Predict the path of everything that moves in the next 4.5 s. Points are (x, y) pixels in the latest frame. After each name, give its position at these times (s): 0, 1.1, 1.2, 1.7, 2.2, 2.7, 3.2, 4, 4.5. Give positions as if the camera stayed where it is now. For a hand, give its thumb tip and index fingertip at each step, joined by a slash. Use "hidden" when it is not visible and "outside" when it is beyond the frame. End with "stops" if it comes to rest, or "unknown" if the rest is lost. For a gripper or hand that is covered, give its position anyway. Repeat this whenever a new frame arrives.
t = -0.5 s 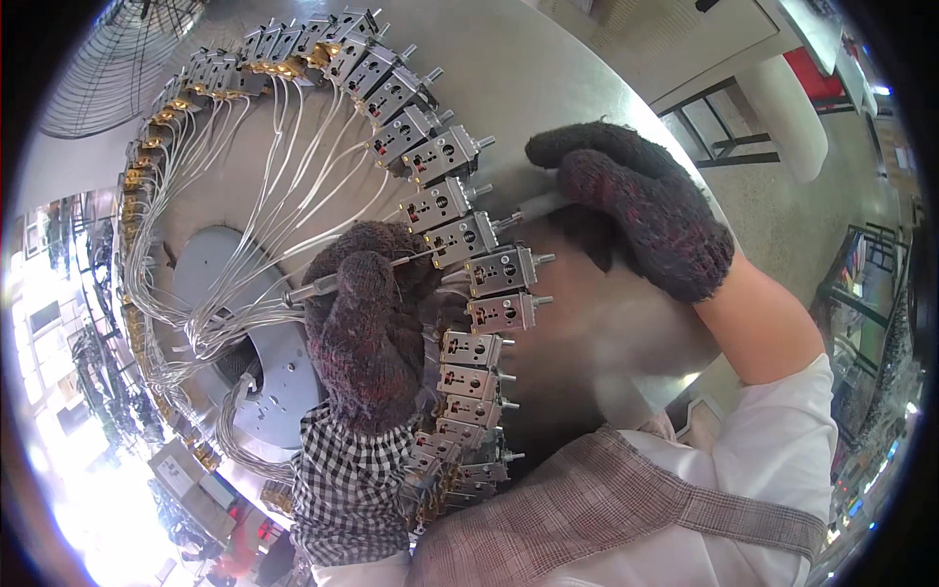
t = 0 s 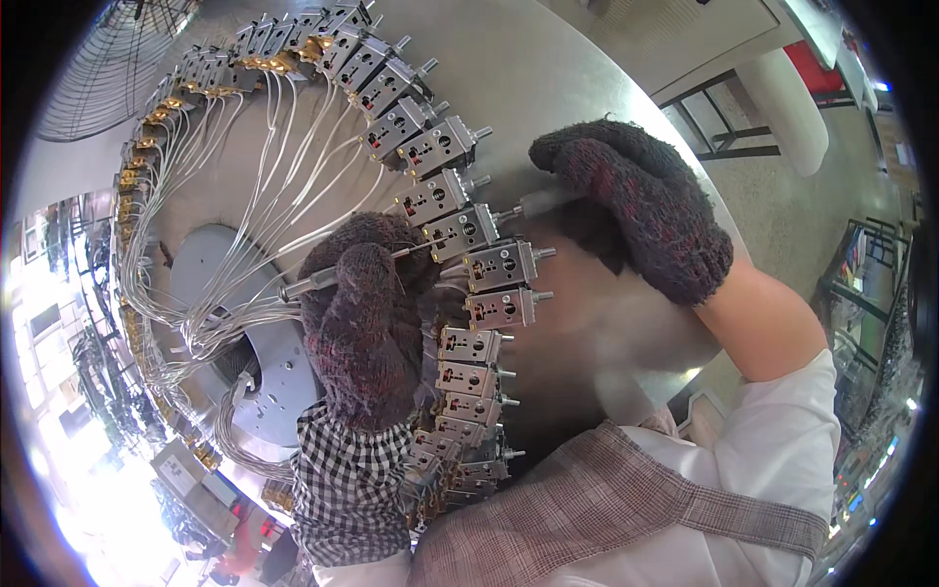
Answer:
slim silver screwdriver: (329, 276) (330, 293) (335, 300) (347, 295) stops
gray-handled screwdriver: (544, 201) (570, 196) (595, 218) (587, 245) (577, 242) stops
left hand: (352, 250)/(386, 225) (348, 282)/(380, 237) (355, 291)/(390, 253) (378, 273)/(404, 245) (370, 273)/(426, 258) (387, 267)/(441, 249) (393, 264)/(443, 251) (382, 266)/(451, 249) (401, 274)/(439, 251)
right hand: (578, 149)/(549, 154) (610, 176)/(582, 149) (632, 195)/(605, 165) (629, 225)/(601, 185) (621, 221)/(593, 191) (619, 211)/(594, 191) (612, 187)/(586, 196) (614, 190)/(588, 198) (620, 211)/(591, 176)

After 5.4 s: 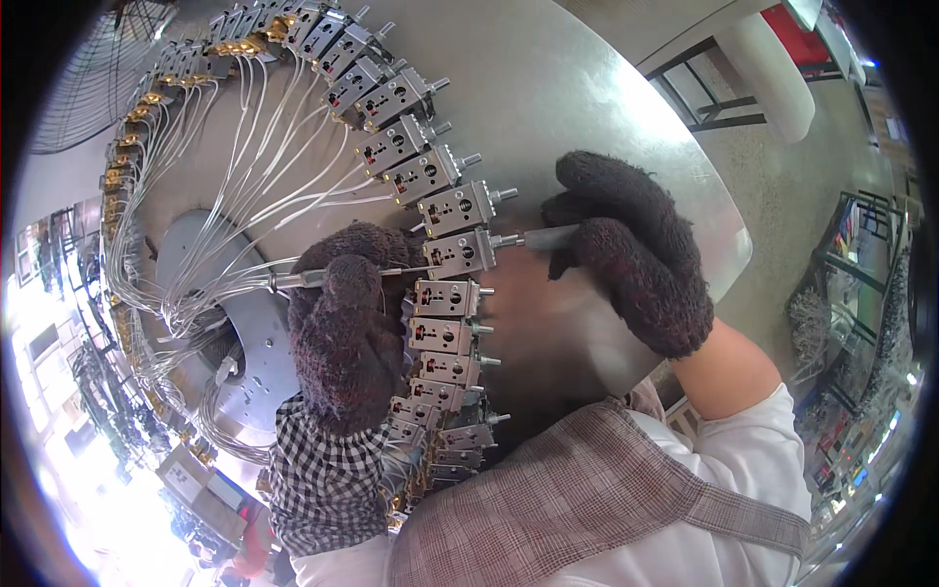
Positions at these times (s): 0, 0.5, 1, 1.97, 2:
left hand: (335, 268)/(375, 242) (334, 264)/(413, 239) (322, 271)/(392, 237) (338, 266)/(371, 240) (338, 271)/(370, 240)
right hand: (594, 224)/(573, 168) (588, 202)/(563, 181) stops

